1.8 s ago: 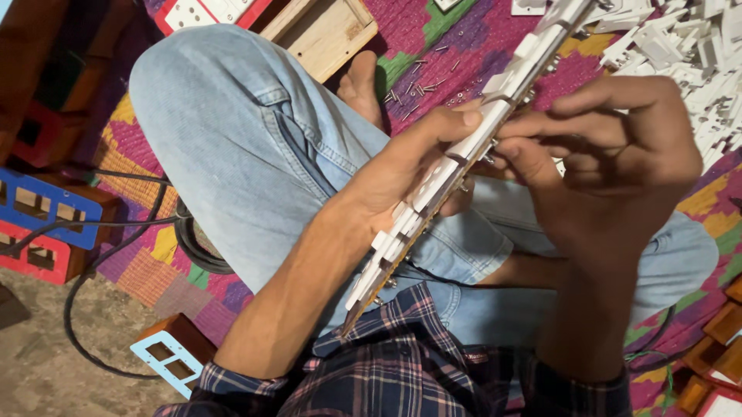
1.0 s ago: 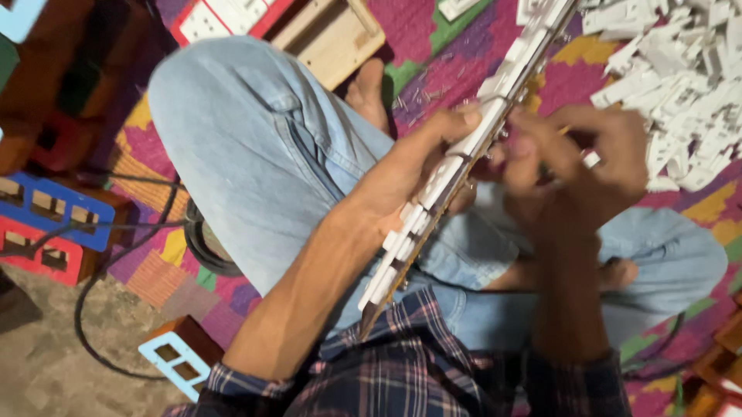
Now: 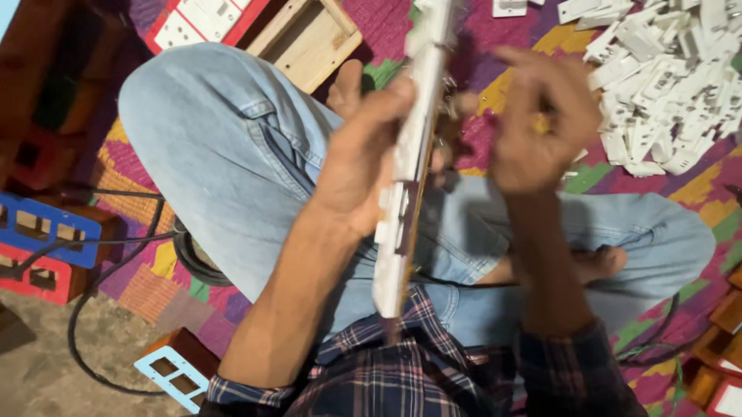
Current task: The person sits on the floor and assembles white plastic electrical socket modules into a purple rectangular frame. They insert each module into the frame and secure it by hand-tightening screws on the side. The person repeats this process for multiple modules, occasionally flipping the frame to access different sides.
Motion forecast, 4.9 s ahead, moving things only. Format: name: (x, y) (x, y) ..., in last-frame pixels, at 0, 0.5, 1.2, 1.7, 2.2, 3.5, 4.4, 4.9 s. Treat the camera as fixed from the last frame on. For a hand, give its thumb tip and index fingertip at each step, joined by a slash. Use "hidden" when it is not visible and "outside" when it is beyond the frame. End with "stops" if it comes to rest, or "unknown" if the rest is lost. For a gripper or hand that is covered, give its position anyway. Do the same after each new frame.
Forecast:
purple frame with white socket modules: (419, 133) (419, 89) (394, 66) (433, 68) (414, 72) (472, 128) (472, 119) (444, 124)
left hand: (403, 86)/(445, 68) (441, 131)/(393, 48) (431, 107)/(366, 41) (452, 125)/(409, 62) (446, 109)/(381, 42) (440, 132)/(489, 128) (442, 127)/(470, 146) (419, 140)/(444, 145)
right hand: (502, 75)/(492, 70) (410, 92)/(407, 85) (499, 64)/(501, 51) (477, 114)/(477, 98) (476, 102)/(482, 101) (491, 139)/(540, 118) (490, 178)/(482, 166) (470, 166)/(456, 145)

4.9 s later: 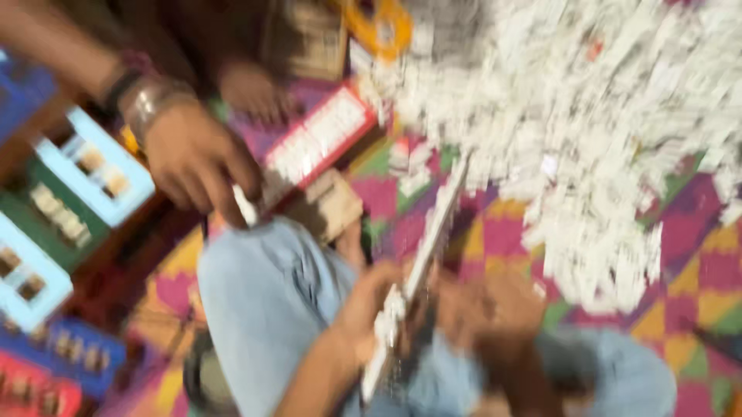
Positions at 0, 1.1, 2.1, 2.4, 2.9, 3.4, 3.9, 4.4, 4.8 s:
purple frame with white socket modules: (422, 264) (420, 216) (396, 204) (397, 202) (391, 191) (411, 182) (417, 197) (390, 209) (411, 233)
left hand: (403, 276)/(423, 281) (431, 246)/(421, 226) (408, 249)/(394, 209) (409, 250)/(395, 210) (407, 256)/(390, 219) (419, 266)/(403, 228) (414, 271)/(390, 226) (403, 263)/(392, 218) (384, 262)/(396, 272)
right hand: (441, 298)/(427, 281) (441, 231)/(437, 228) (420, 242)/(421, 234) (422, 230)/(425, 221) (447, 236)/(453, 225) (441, 267)/(459, 247) (431, 264)/(452, 257) (451, 265)/(447, 256) (434, 270)/(438, 263)

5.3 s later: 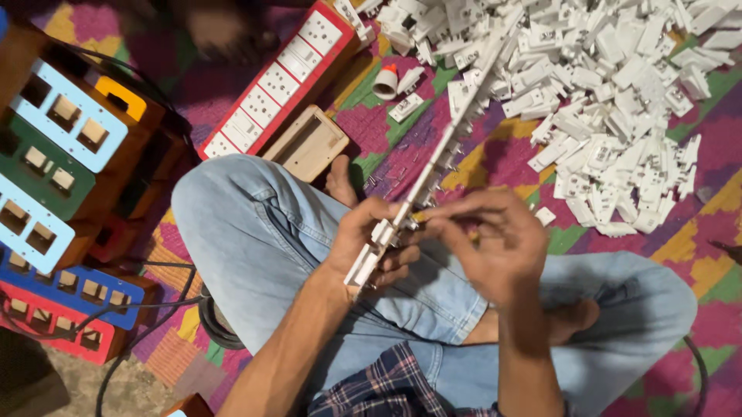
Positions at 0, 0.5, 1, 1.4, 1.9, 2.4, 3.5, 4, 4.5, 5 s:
purple frame with white socket modules: (443, 151) (453, 167) (451, 150) (453, 154) (444, 140) (444, 136) (346, 114) (318, 105) (354, 112) (361, 116)
left hand: (391, 207)/(415, 227) (405, 216)/(429, 224) (400, 208)/(423, 220) (404, 210)/(419, 223) (396, 201)/(408, 218) (395, 198)/(411, 216) (389, 188)/(353, 128) (371, 172)/(324, 133) (390, 173)/(349, 143) (391, 175)/(354, 138)
right hand: (445, 224)/(463, 205) (438, 232)/(442, 214) (425, 226)/(431, 210) (443, 208)/(445, 210) (436, 223)/(428, 209) (425, 222)/(421, 207) (371, 167)/(395, 138) (393, 170)/(402, 158) (409, 168)/(421, 163) (406, 178)/(408, 169)

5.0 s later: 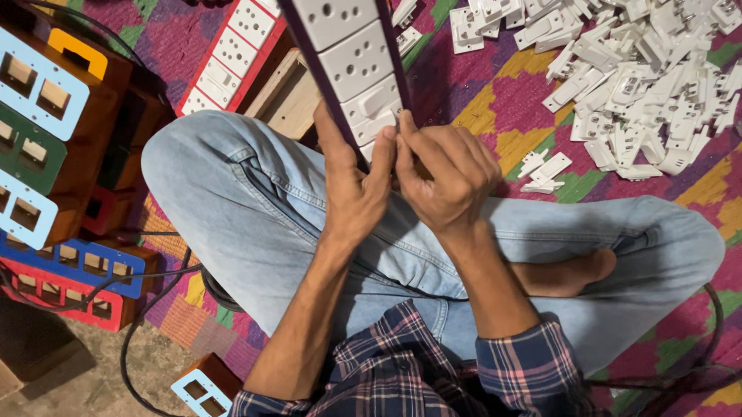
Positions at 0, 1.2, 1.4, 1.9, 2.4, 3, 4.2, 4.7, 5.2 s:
purple frame with white socket modules: (351, 58) (411, 101) (433, 99) (435, 92) (436, 89) (423, 95) (413, 93) (401, 98) (358, 91)
left hand: (388, 126)/(345, 85) (384, 142)/(410, 142) (391, 155)/(421, 155) (393, 151)/(422, 158) (392, 148)/(417, 157) (386, 145)/(417, 147) (378, 142)/(403, 154) (370, 149)/(362, 121) (374, 212)/(355, 95)
right hand: (405, 128)/(408, 118) (440, 157)/(443, 143) (429, 172)/(431, 156) (422, 178)/(427, 159) (428, 181)/(420, 156) (429, 174)/(419, 156) (427, 170)/(419, 147) (447, 143)/(435, 123) (400, 130)/(404, 117)

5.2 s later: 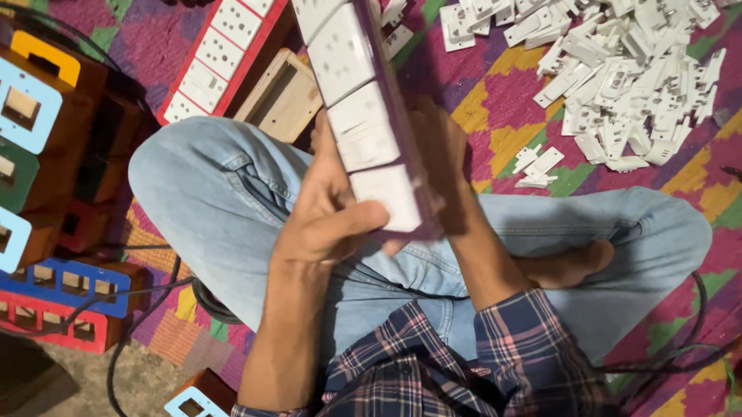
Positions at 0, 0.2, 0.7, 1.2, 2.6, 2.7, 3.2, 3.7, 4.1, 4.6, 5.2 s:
purple frame with white socket modules: (357, 93) (351, 61) (363, 59) (385, 57) (419, 88) (434, 88) (457, 90) (452, 80) (450, 81) (428, 82) (386, 95)
small metal screw: hidden hidden (479, 135) (446, 147) hidden hidden hidden hidden hidden hidden hidden
left hand: (379, 216)/(353, 96) (420, 168)/(403, 101) (422, 149)/(367, 107) (429, 161)/(376, 109) (366, 188)/(414, 159) (377, 185)/(417, 169) (394, 185)/(421, 187) (390, 181)/(417, 183) (391, 181)/(415, 177) (372, 178)/(413, 157) (320, 206)/(368, 134)
right hand: (392, 129)/(395, 116) (386, 128)/(386, 112) (487, 143)/(486, 131) (459, 150)/(457, 138) (449, 170)/(448, 159) (449, 198)/(450, 183) (431, 202)/(426, 192) (418, 207)/(424, 190) (422, 191)/(429, 187) (449, 148)/(444, 144) (392, 140)/(392, 140)

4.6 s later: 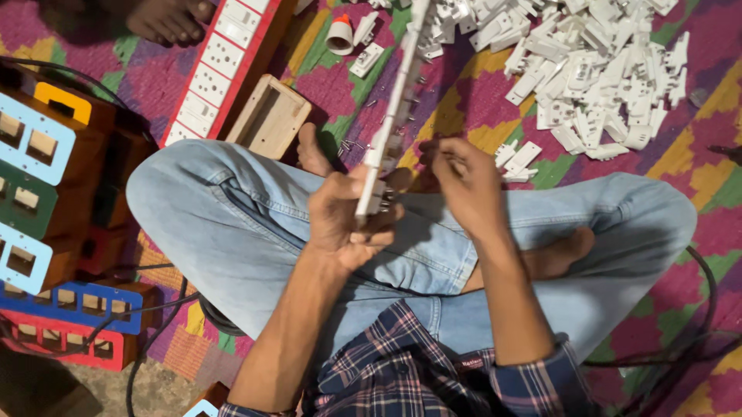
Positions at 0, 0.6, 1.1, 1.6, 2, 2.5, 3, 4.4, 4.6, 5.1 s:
purple frame with white socket modules: (400, 90) (355, 104) (411, 95) (413, 96) (405, 88) (413, 90) (413, 93) (403, 102) (396, 99) (362, 109)
left hand: (356, 184)/(395, 162) (304, 211)/(344, 142) (358, 195)/(406, 154) (366, 190)/(409, 167) (363, 186)/(407, 161) (371, 187)/(415, 149) (373, 189)/(414, 148) (367, 184)/(410, 149) (365, 183)/(402, 167) (336, 184)/(356, 132)
right hand: (431, 151)/(426, 147) (377, 149)/(377, 149) (398, 208)/(401, 195) (392, 201)/(396, 189) (393, 206)/(392, 187) (398, 203)/(400, 188) (399, 203)/(397, 189) (394, 196)/(400, 185) (392, 208)/(402, 190) (428, 175)/(421, 162)

